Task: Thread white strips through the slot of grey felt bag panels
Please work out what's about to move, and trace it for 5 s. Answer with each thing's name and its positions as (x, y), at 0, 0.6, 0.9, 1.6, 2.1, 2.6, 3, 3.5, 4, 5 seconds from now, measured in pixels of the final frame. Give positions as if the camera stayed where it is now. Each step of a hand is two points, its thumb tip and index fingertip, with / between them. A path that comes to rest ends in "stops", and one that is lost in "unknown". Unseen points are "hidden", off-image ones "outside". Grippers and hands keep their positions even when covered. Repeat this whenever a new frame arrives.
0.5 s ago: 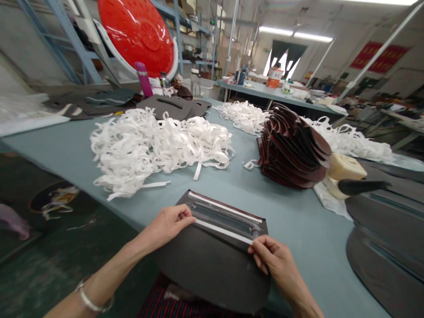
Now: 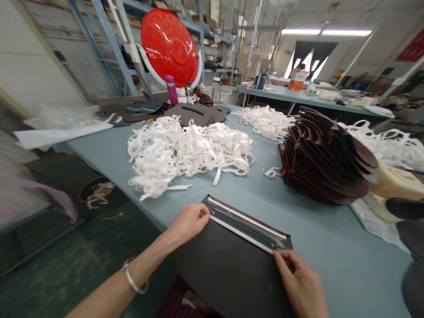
grey felt bag panel: (232, 265) (232, 265) (232, 265) (232, 265) (232, 265) (232, 265) (232, 265) (232, 265) (232, 265) (228, 256)
white strip: (242, 235) (245, 238) (248, 236) (245, 234) (254, 244) (242, 234) (243, 234) (242, 232) (242, 233) (236, 228)
left hand: (207, 215)/(209, 219) (211, 211)/(210, 215) (212, 213)/(211, 216) (195, 209)/(196, 201) (236, 233)/(233, 239) (210, 213)/(210, 218) (209, 214)/(209, 218) (212, 218)/(214, 218) (222, 243)/(229, 225) (204, 206)/(205, 191)
right hand: (275, 253)/(275, 261) (279, 258)/(283, 269) (283, 257)/(286, 270) (279, 257)/(280, 268) (285, 259)/(286, 271) (278, 252)/(277, 260) (279, 250)/(279, 261) (281, 252)/(280, 262) (282, 255)/(281, 261) (248, 237)/(246, 232)

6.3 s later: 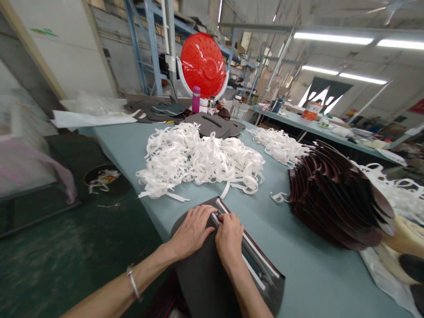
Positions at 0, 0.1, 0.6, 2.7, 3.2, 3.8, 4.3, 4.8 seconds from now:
grey felt bag panel: (215, 269) (215, 269) (215, 269) (253, 242) (252, 257) stops
white strip: (176, 197) (176, 197) (176, 197) (176, 197) (173, 197) (244, 232) (233, 244) (232, 239)
white strip: hidden hidden hidden hidden hidden hidden (231, 211) (243, 210)
left hand: (212, 227)/(219, 213) (212, 227)/(220, 214) (212, 228)/(221, 223) (219, 220)/(227, 217) (156, 197)/(165, 183) (166, 188)/(157, 167) (238, 236)/(238, 233) (245, 227)/(241, 228)
right hand: (225, 224)/(219, 220) (225, 226)/(217, 220) (236, 253)/(227, 246) (209, 248)/(203, 243) (184, 200)/(180, 202) (259, 250)/(257, 263) (238, 268)/(234, 282) (244, 238)/(243, 246)

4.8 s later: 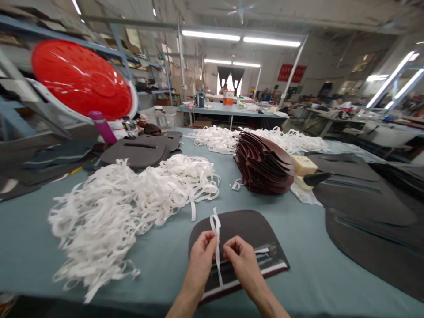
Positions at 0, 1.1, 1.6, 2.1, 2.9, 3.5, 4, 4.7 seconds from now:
grey felt bag panel: (237, 250) (237, 250) (237, 250) (232, 239) (229, 235) stops
white strip: (217, 252) (255, 241) (288, 256) (289, 263) (249, 268) (271, 271) stops
white strip: (214, 223) (229, 252) hidden hidden hidden hidden hidden hidden
left hand: (221, 236)/(220, 237) (227, 236)/(225, 238) (107, 219)/(91, 208) (197, 255)/(197, 242) (228, 265)/(224, 286) (245, 274)/(248, 279) (247, 275)/(249, 276) (249, 277)/(248, 269)
right hand: (225, 245)/(227, 252) (244, 246)/(243, 255) (279, 246)/(277, 248) (285, 252)/(280, 248) (261, 277)/(257, 284) (253, 249)/(254, 252) (255, 249)/(255, 253) (255, 250)/(256, 247)

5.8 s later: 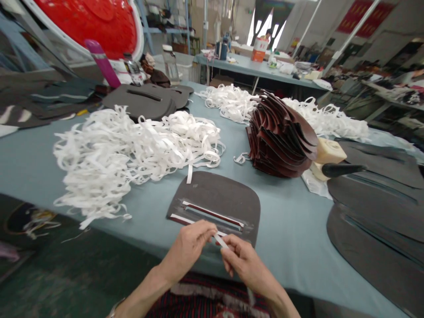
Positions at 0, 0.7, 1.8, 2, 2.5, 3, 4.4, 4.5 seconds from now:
white strip: (224, 245) (207, 237) (208, 226) (208, 226) (210, 222) (216, 222) (218, 226) (206, 229)
left hand: (212, 231)/(216, 236) (181, 224)/(185, 220) (177, 211)/(180, 215) (179, 211)/(179, 215) (181, 212)/(184, 213) (191, 237)/(201, 219) (204, 216)/(204, 220) (171, 211)/(170, 215)
right hand: (222, 247)/(217, 248) (239, 241)/(234, 232) (240, 237)/(241, 246) (241, 236)/(241, 245) (241, 233)/(242, 242) (245, 235)/(244, 242) (245, 233)/(247, 237) (246, 233)/(245, 238)

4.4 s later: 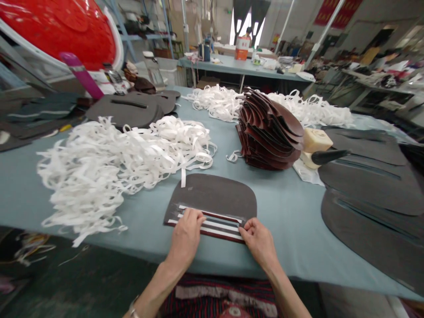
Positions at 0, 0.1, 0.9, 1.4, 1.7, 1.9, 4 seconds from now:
grey felt bag panel: (212, 206) (213, 207) (190, 219) (190, 219) (190, 219) (190, 219) (411, 252)
white strip: (213, 224) (202, 229) (202, 229) (202, 229) (202, 229) (202, 229) hidden
left hand: (201, 216)/(202, 221) (167, 217)/(167, 220) (179, 228)/(180, 220) (176, 228)/(178, 215) (177, 227)/(182, 215) (179, 227)/(183, 214) (272, 90)/(263, 93)
right hand: (243, 228)/(246, 232) (244, 228)/(244, 233) (229, 220)/(229, 224) (190, 216)/(182, 219) (198, 227)/(192, 221) (231, 241)/(221, 232) (347, 237)/(342, 232)

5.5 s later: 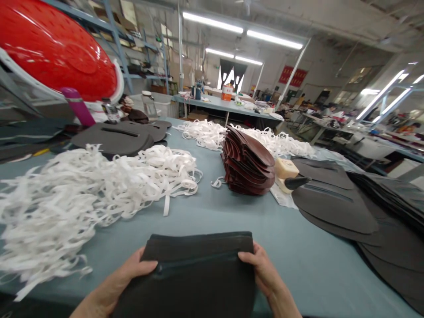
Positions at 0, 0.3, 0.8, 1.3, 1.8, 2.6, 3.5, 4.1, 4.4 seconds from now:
grey felt bag panel: (195, 276) (192, 280) (189, 271) (189, 254) (189, 284) stops
white strip: (166, 206) (166, 206) (166, 206) (166, 206) (187, 197) (196, 253) (198, 239) (195, 240) (192, 241)
left hand: (160, 263)/(170, 251) (135, 289)/(158, 265) (130, 294)/(149, 271) (151, 243)/(153, 227) (179, 193)/(187, 185) (170, 250)/(168, 259) (158, 237)/(157, 242) (159, 238)/(156, 245) (159, 238)/(159, 238)
right hand: (240, 257)/(235, 245) (246, 286)/(240, 268) unknown

